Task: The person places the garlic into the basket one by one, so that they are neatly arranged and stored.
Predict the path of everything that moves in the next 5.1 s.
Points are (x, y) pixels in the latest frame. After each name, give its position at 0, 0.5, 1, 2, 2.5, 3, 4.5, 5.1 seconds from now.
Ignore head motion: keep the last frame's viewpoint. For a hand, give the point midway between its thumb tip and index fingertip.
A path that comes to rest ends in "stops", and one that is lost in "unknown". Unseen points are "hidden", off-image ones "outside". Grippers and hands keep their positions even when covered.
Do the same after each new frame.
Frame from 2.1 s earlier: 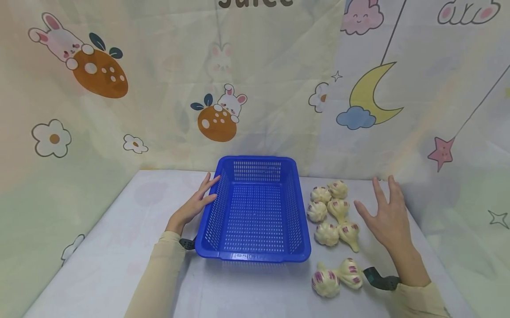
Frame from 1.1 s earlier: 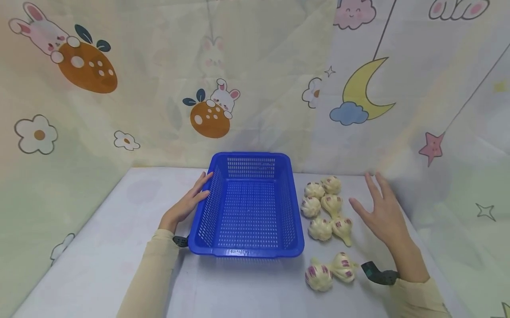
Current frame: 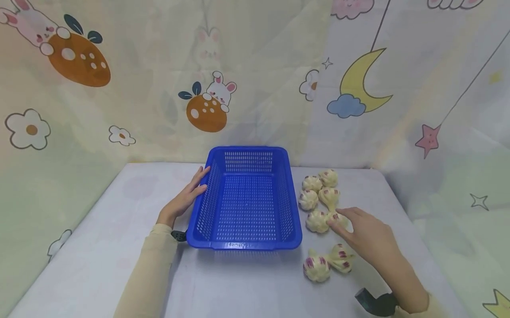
white garlic bulb with purple streaks: (316, 268) (316, 268) (316, 268) (314, 264) (314, 257) (313, 252) (318, 242) (321, 228)
right hand: (336, 218) (321, 253) (319, 268) (317, 268) (315, 257) (317, 253) (322, 247) (325, 233)

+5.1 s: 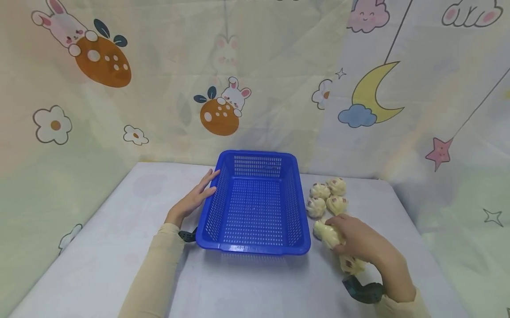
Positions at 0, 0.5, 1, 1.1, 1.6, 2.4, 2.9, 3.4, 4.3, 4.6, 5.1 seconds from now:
white garlic bulb with purple streaks: (329, 235) (332, 225) (328, 215) (327, 212) (318, 203) (284, 175) (264, 163) (250, 160) (244, 173) (243, 175) (243, 177)
right hand: (333, 240) (335, 226) (333, 216) (332, 214) (324, 207) (287, 178) (264, 166) (251, 161) (247, 174) (245, 177) (244, 178)

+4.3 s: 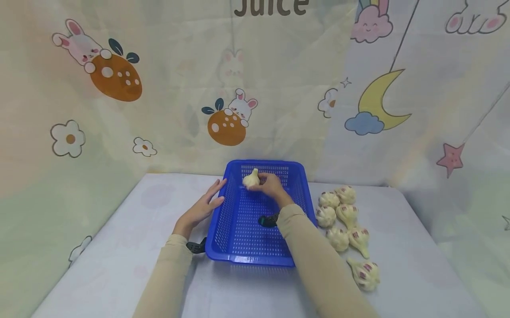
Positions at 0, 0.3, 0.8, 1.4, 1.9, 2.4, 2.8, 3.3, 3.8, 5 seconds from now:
right hand: (254, 183) (252, 185) (252, 187) (251, 187) (250, 187) (250, 186) (251, 185) (254, 178) (251, 173) (262, 193)

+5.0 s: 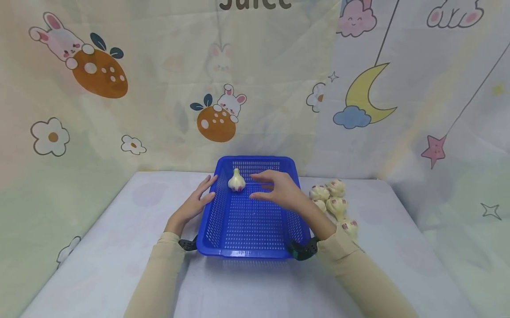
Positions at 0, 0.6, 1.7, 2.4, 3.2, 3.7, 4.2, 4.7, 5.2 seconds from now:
right hand: (253, 188) (287, 202) (334, 245) (347, 261) (350, 266) (351, 266) (353, 269) stops

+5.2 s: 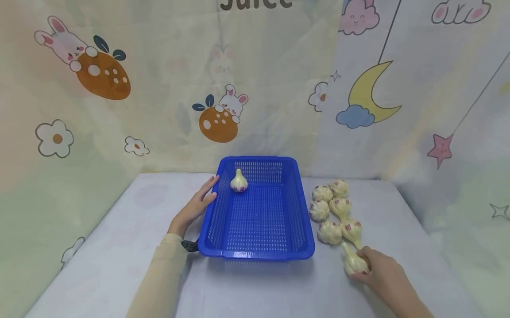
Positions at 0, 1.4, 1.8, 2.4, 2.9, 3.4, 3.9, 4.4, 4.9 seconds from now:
white garlic bulb with purple streaks: (355, 264) (345, 254) (343, 252) (338, 244) (335, 236) (323, 222) (313, 206) (295, 195) (290, 184)
right hand: (358, 271) (348, 260) (345, 257) (341, 248) (339, 240) (328, 230) (317, 214) (300, 198) (294, 188)

